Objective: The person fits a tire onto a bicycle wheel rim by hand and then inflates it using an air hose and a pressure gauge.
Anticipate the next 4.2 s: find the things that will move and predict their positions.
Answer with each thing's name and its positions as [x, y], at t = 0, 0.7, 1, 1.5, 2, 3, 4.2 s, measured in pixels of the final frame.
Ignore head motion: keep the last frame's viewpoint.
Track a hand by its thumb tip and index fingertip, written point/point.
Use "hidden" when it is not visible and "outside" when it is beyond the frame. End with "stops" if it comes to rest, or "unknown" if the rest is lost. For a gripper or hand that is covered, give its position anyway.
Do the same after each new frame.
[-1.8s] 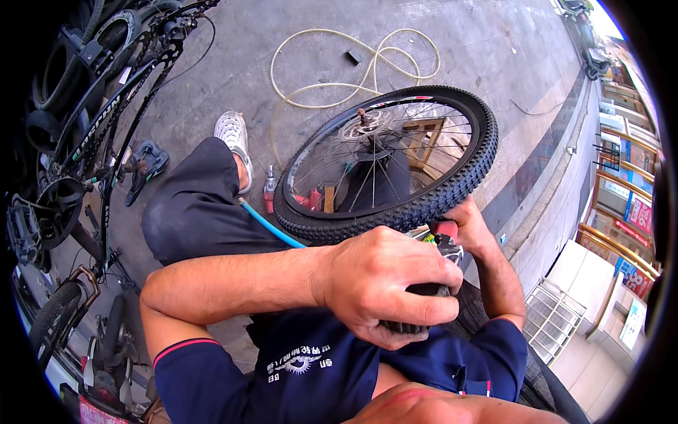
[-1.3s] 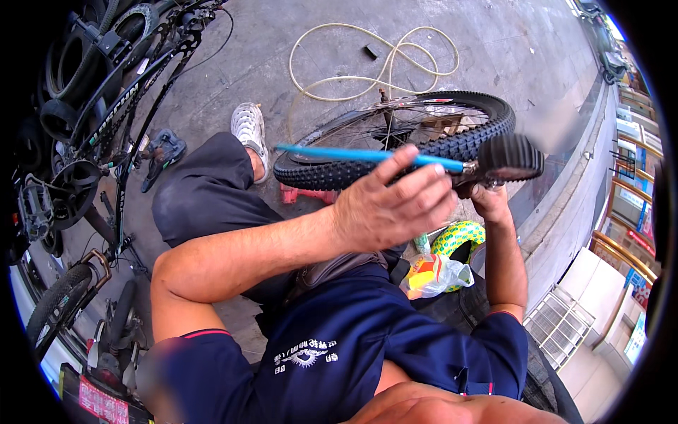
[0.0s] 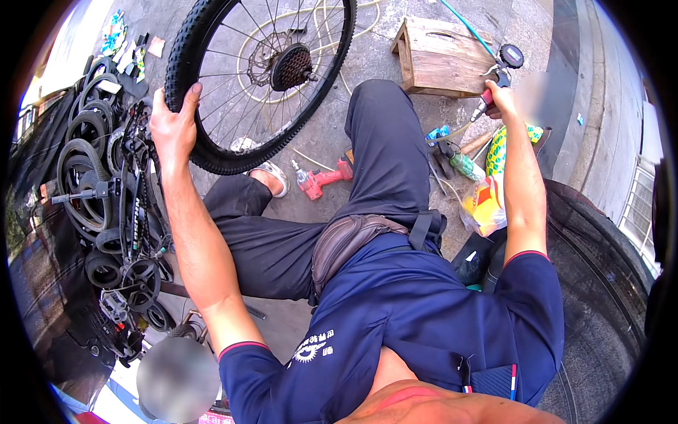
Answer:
bicycle wheel with knobby black tire: [267, 64] [246, 74] [238, 81] [246, 76] [252, 80] [227, 75] [259, 99]
left hand: [198, 86]/[186, 90] [160, 103]/[167, 108] [153, 116]/[161, 124] [163, 100]/[171, 104] [200, 95]/[180, 101] [180, 159]/[179, 135] [245, 130]/[232, 104]
right hand: [486, 77]/[487, 96] [437, 44]/[447, 33] [432, 44]/[443, 31] [436, 46]/[445, 33] [433, 43]/[442, 29] stops

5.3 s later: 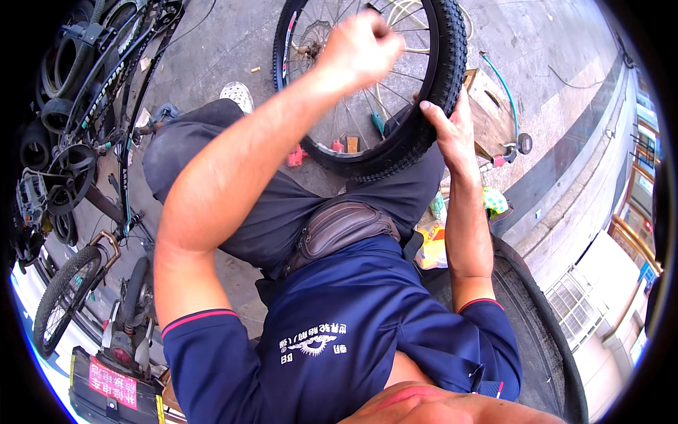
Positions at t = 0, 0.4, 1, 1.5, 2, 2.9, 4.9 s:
bicycle wheel with knobby black tire: [366, 66] [367, 73] [370, 73] [367, 71] [364, 68] [352, 82] outside
left hand: [397, 50]/[382, 30] [415, 124]/[418, 105] [410, 104]/[407, 87] [416, 94]/[415, 85] [411, 92]/[409, 79] [403, 147]/[394, 123] [47, 96]/[125, 78]
right hand: [424, 103]/[435, 86] [422, 106]/[424, 92] [426, 73]/[430, 80] [428, 75]/[425, 78] [426, 76]/[433, 80] [411, 139]/[411, 139] [600, 134]/[591, 113]

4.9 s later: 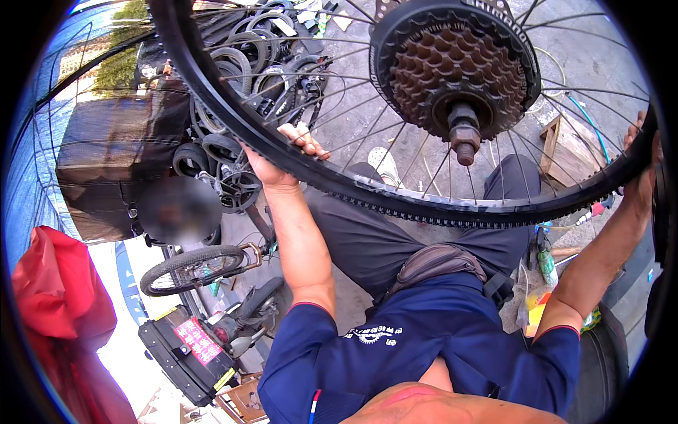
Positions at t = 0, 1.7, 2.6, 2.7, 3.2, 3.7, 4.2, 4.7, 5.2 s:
bicycle wheel with knobby black tire: [424, 69] [451, 99] [450, 101] [447, 99] [425, 92] [428, 90] [434, 124] [410, 116] [410, 115]
left hand: [239, 135]/[297, 140] [299, 146]/[348, 159] [259, 186]/[347, 135] [262, 198]/[344, 130] [229, 230]/[308, 144] [363, 146]/[360, 112] [404, 125]/[396, 125] [356, 140]/[339, 126] [356, 129]/[348, 126]

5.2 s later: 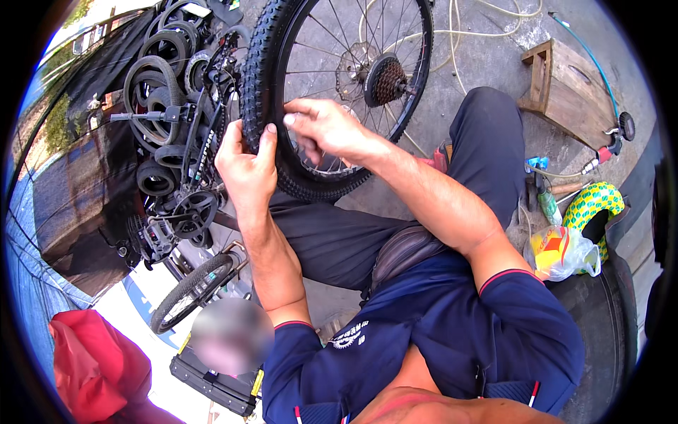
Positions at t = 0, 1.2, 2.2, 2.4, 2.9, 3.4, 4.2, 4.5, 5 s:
bicycle wheel with knobby black tire: [339, 79] [352, 80] [372, 91] [374, 92] [371, 89] [343, 95] [341, 85] stops
tire inflator with pressure gauge and blue hose: [620, 131] [620, 131] [620, 131] [620, 131] [620, 131] [613, 110] [475, 75] [419, 69] [417, 73]
left hand: [271, 126]/[262, 124] [304, 122]/[278, 115] [315, 51]/[291, 47] [335, 52]/[301, 43] [310, 68]/[275, 42] [275, 126]/[261, 104] [278, 131]/[262, 129] [279, 135]/[265, 136] [280, 136]/[268, 138]
right hand: [287, 121]/[278, 119] outside [347, 14]/outside outside outside [552, 40]/[553, 35] [326, 124]/[318, 109] [327, 126]/[315, 112] [317, 130]/[306, 114]

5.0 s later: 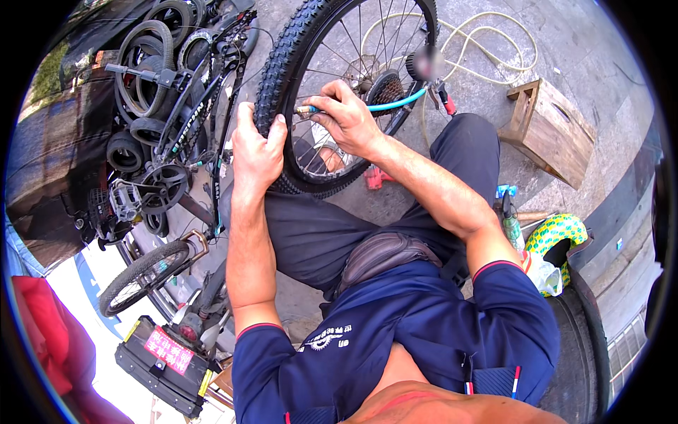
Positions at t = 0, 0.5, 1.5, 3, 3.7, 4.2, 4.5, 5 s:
bicycle wheel with knobby black tire: [347, 83] [347, 82] [349, 76] [349, 85] [348, 89] [362, 98] [358, 102] [356, 99]
tire inflator with pressure gauge and blue hose: [428, 83] [426, 78] [455, 48] [440, 53] [440, 50] [429, 86] [435, 95] [425, 84]
left hand: [280, 116]/[267, 116] [272, 110]/[268, 97] [281, 71]/[264, 55] [246, 63]/[293, 83] [252, 73]/[295, 92] [295, 74]/[325, 99] [311, 76]/[332, 100] [289, 78]/[319, 100]
right hand: [315, 120]/[309, 102] [428, 69]/[441, 49] [450, 74]/[472, 65] [439, 73]/[463, 64] [434, 72]/[459, 62] [417, 77]/[422, 63] [344, 114]/[332, 97] [336, 114]/[333, 101]

